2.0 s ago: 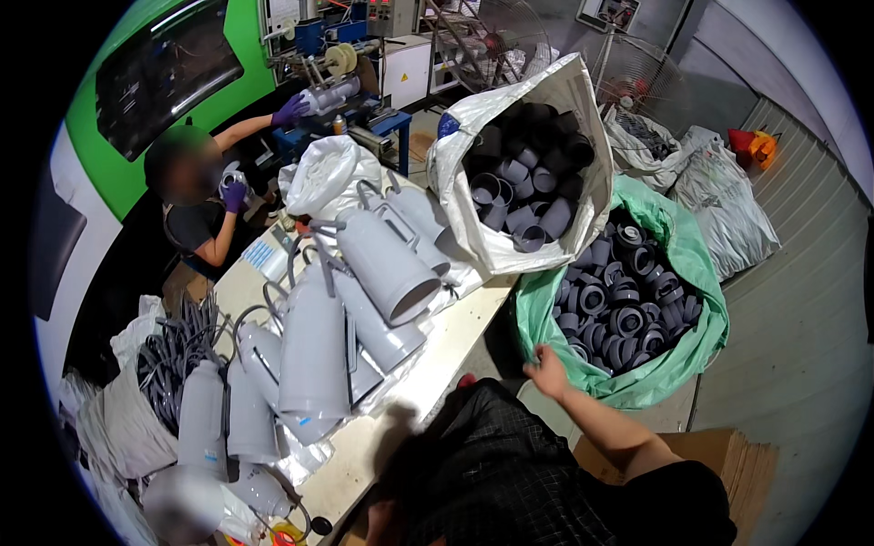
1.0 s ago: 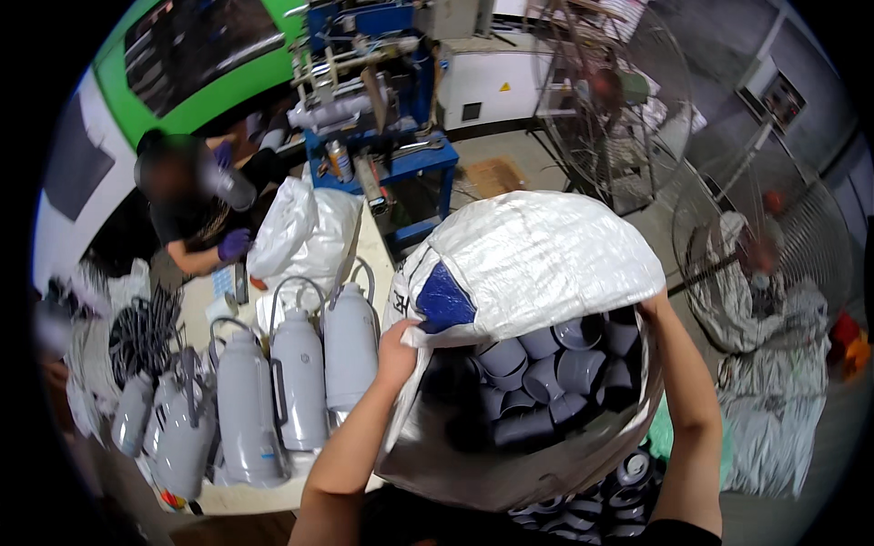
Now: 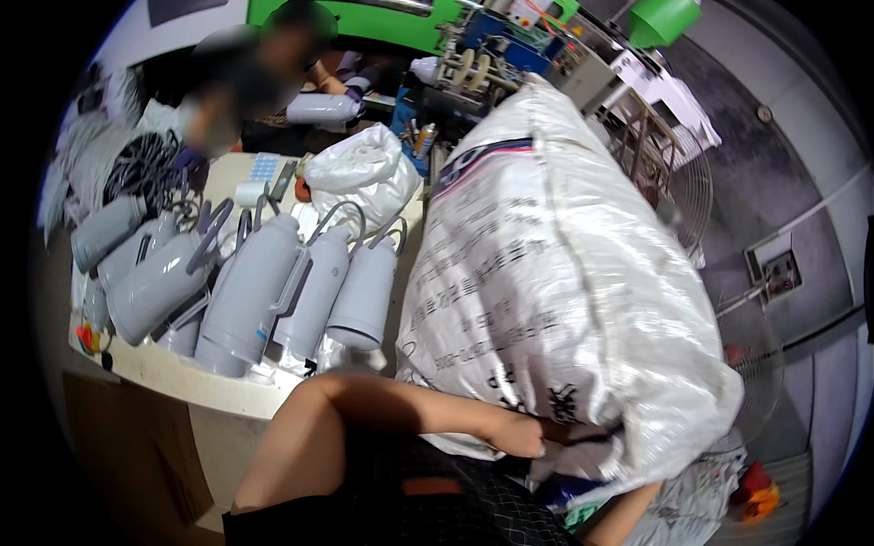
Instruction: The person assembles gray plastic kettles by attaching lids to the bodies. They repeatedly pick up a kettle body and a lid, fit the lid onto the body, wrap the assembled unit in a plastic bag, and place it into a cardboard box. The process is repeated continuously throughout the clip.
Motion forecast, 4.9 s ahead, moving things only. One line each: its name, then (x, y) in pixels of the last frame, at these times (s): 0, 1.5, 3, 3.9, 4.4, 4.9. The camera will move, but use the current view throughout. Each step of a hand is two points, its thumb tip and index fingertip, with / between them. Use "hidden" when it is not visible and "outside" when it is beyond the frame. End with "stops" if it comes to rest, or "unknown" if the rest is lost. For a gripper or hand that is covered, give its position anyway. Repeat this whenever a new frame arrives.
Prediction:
white woven sack of gray cups: (560, 300) (509, 338) (496, 323) (535, 293) (510, 297) (510, 294)
left hand: (544, 449)/(557, 446) (417, 396)/(422, 392) (494, 305)/(498, 278) (432, 237)/(431, 228) (427, 331)/(429, 329) (416, 304)/(417, 307)
right hand: (651, 410)/(658, 403) (566, 368)/(566, 357) (556, 346)/(562, 338) (602, 359)/(607, 336) (585, 350)/(587, 343) (592, 339)/(583, 332)

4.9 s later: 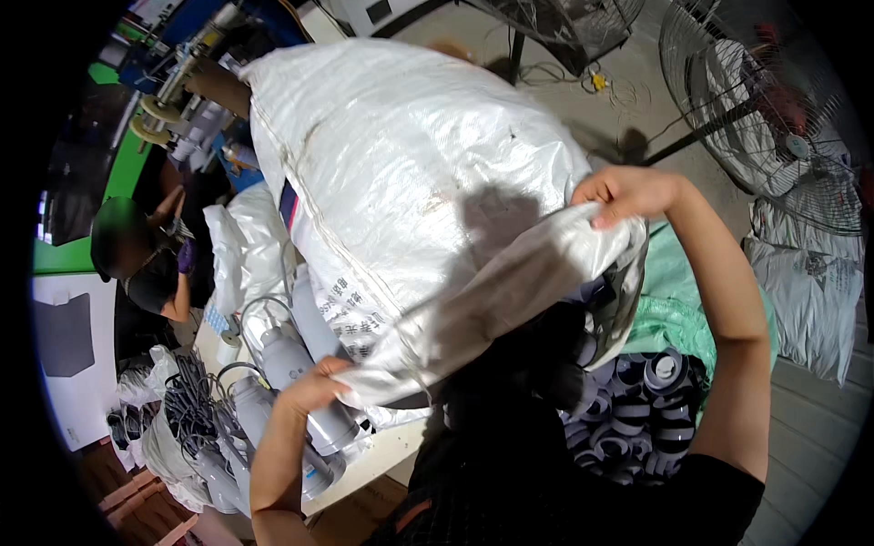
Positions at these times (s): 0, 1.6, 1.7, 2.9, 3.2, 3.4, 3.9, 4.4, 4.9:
white woven sack of gray cups: (437, 225) (484, 327) stops
open cardboard box: hidden hidden hidden (362, 509) (362, 509) (362, 509) outside outside (358, 543)
light gray kettle body: (270, 430) (270, 430) (270, 430) (270, 430) (270, 430) (270, 430) (270, 430) (270, 430) (394, 509)
left hand: (344, 374)/(356, 360) (333, 331)/(339, 330) (343, 357)/(346, 357) (539, 476)/(541, 446) (495, 468)/(499, 454) (474, 463)/(471, 451) outside (417, 533)/(415, 535) (397, 545)/outside
right hand: (587, 227)/(565, 218) (576, 343)/(590, 334) (578, 365)/(592, 358) (608, 407)/(621, 406) (596, 398)/(612, 391) (564, 402)/(574, 392) (502, 459)/(498, 455) (349, 488)/(340, 488) outside

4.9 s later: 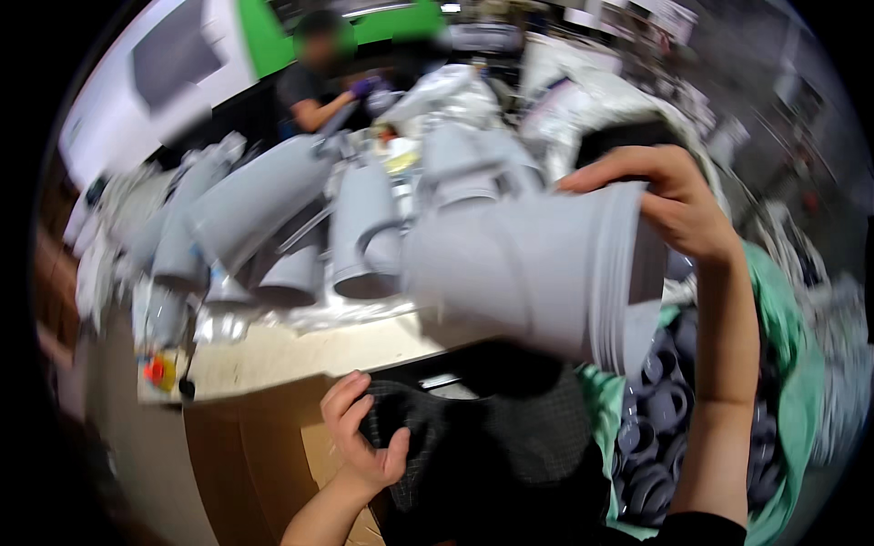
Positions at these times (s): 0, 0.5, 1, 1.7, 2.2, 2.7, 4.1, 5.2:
white woven sack of gray cups: (615, 130) (643, 187) (636, 194) (638, 213) stops
light gray kettle body: (526, 273) (418, 435) (420, 390) (411, 389) (416, 389) (417, 351) (481, 390) (478, 403)
wide dark gray screw-on base cap: hidden hidden hidden hidden hidden hidden (664, 305) (485, 306)
left hand: (406, 436)/(363, 403) (368, 411)/(358, 385) (342, 375)/(342, 368) (355, 383)/(349, 370) (351, 405)/(344, 387) (347, 396)/(344, 379) (502, 324)/(470, 262) (462, 318)/(434, 275)
right hand: (602, 201)/(569, 183) (611, 276)/(619, 268) (573, 248)/(595, 232) (576, 298)/(587, 287) (633, 204)/(659, 198) (655, 213)/(669, 190) (654, 338)/(679, 320) (513, 329)/(531, 271)

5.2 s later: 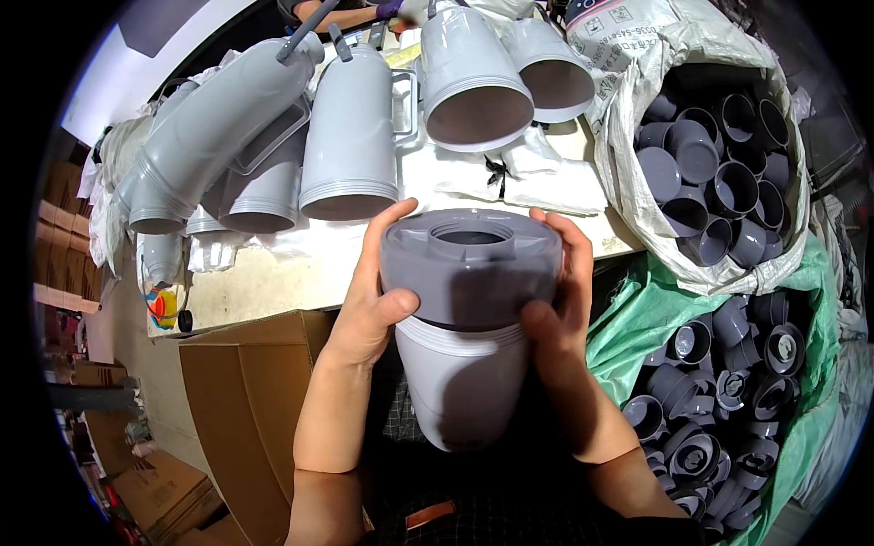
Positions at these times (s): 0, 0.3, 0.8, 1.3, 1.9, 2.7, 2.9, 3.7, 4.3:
light gray kettle body: (464, 371) (466, 378) (462, 376) (467, 378) (527, 377) (511, 369) (513, 369) (517, 371) (496, 348)
wide dark gray screw-on base cap: (471, 265) (473, 271) (470, 275) (497, 279) (630, 325) (607, 312) (610, 310) (604, 316) (570, 253)
clear plastic bag: hidden hidden hidden hidden (349, 224) (355, 212) (362, 214) (428, 244) (503, 306)
left hand: (412, 300)/(411, 204) (405, 306)/(404, 208) (475, 344)/(419, 247) (476, 258)/(464, 258) (365, 280)/(380, 276) (392, 214)/(387, 216) (376, 197)/(378, 200) (419, 282)/(428, 298) (412, 463)/(408, 461)
right hand: (509, 307)/(553, 213) (537, 299)/(549, 211) (492, 359)/(545, 244) (480, 320)/(508, 266) (681, 280)/(658, 292) (516, 251)/(470, 262) (500, 255)/(464, 263) (506, 263)/(500, 242) (536, 394)/(544, 367)

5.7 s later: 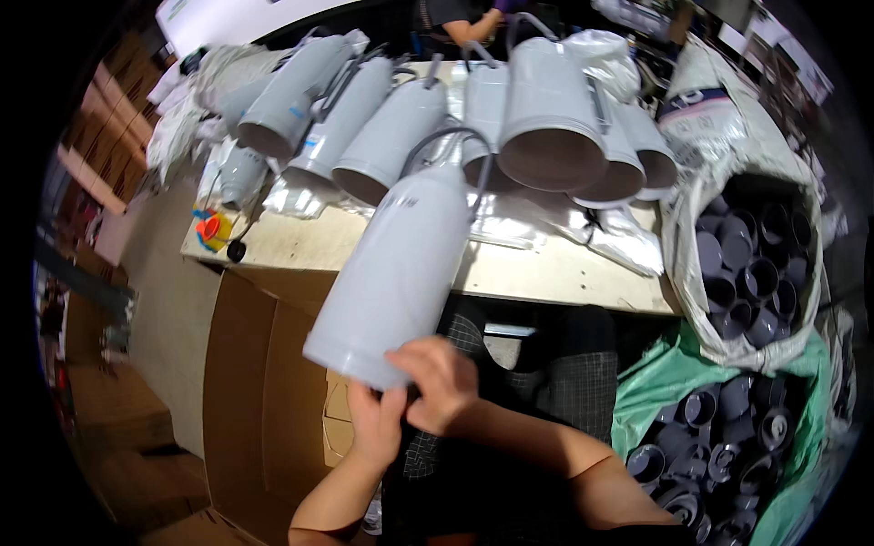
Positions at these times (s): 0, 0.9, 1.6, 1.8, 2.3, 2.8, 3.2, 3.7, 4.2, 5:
light gray kettle body: (393, 273) (480, 324) (421, 303) (382, 303) (502, 345) (534, 396) (545, 385) (562, 368) (571, 397) (561, 401)
dark gray cup-shaped lid: hidden (690, 400) (635, 353) (512, 439) hidden hidden hidden hidden hidden hidden
wide dark gray screw-on base cap: hidden hidden hidden hidden (692, 497) (625, 296) (610, 292) (616, 298) (662, 356) (649, 361)
clear plastic bag: hidden hidden hidden hidden hidden hidden hidden (497, 212) (450, 222) (578, 268)
left hand: (389, 386)/(372, 357) (377, 336)/(387, 319) (332, 290)/(342, 270) (386, 251)/(404, 222) (575, 256)/(562, 214) (620, 313)/(567, 216) (597, 358)/(583, 263) (539, 279)/(542, 265) (465, 222)/(461, 220) (563, 288)/(562, 299)
right hand: (396, 386)/(391, 345) (677, 409)/(693, 402) (652, 374)/(647, 342) (608, 427)/(630, 405) (706, 491)/(721, 489) (687, 352)/(662, 273) (614, 358)/(657, 282) (681, 329)/(674, 322) (698, 287)/(678, 285) (627, 302)/(630, 288)

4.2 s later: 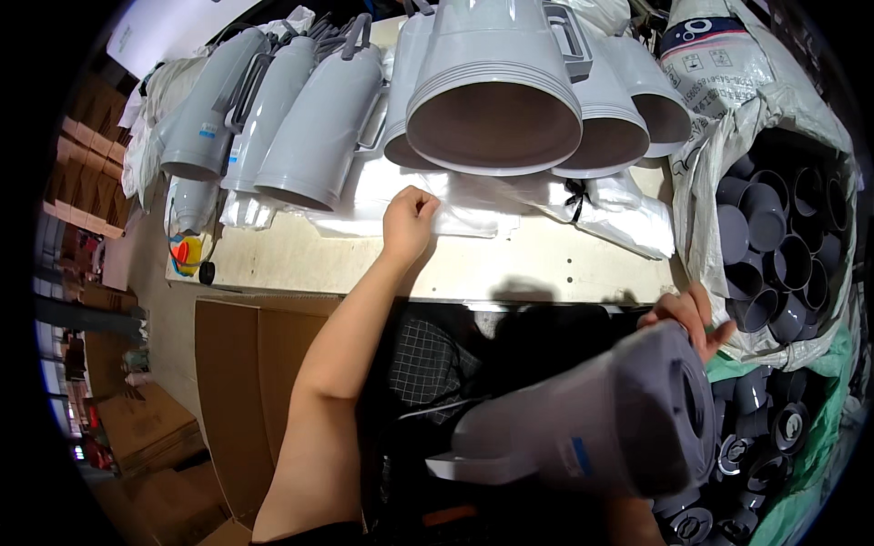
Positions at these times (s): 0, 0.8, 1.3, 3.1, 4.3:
light gray kettle body: (553, 426) (552, 428) (539, 403) hidden hidden
light gray kettle body: (492, 82) (492, 82) (492, 82) (492, 82) (407, 277)
wide dark gray screw-on base cap: (662, 407) (649, 399) (624, 361) hidden hidden
clear plastic bag: (417, 205) (554, 296) (566, 363) hidden hidden
left hand: (432, 204)/(429, 203) (521, 341)/(522, 351) (433, 460)/(430, 460) (308, 46)/(390, 57) (260, 338)/(273, 313)
right hand: (727, 317)/(700, 312) (629, 325)/(637, 298) (571, 439)/(598, 412) (649, 417)/(671, 397) (639, 333)/(647, 296)

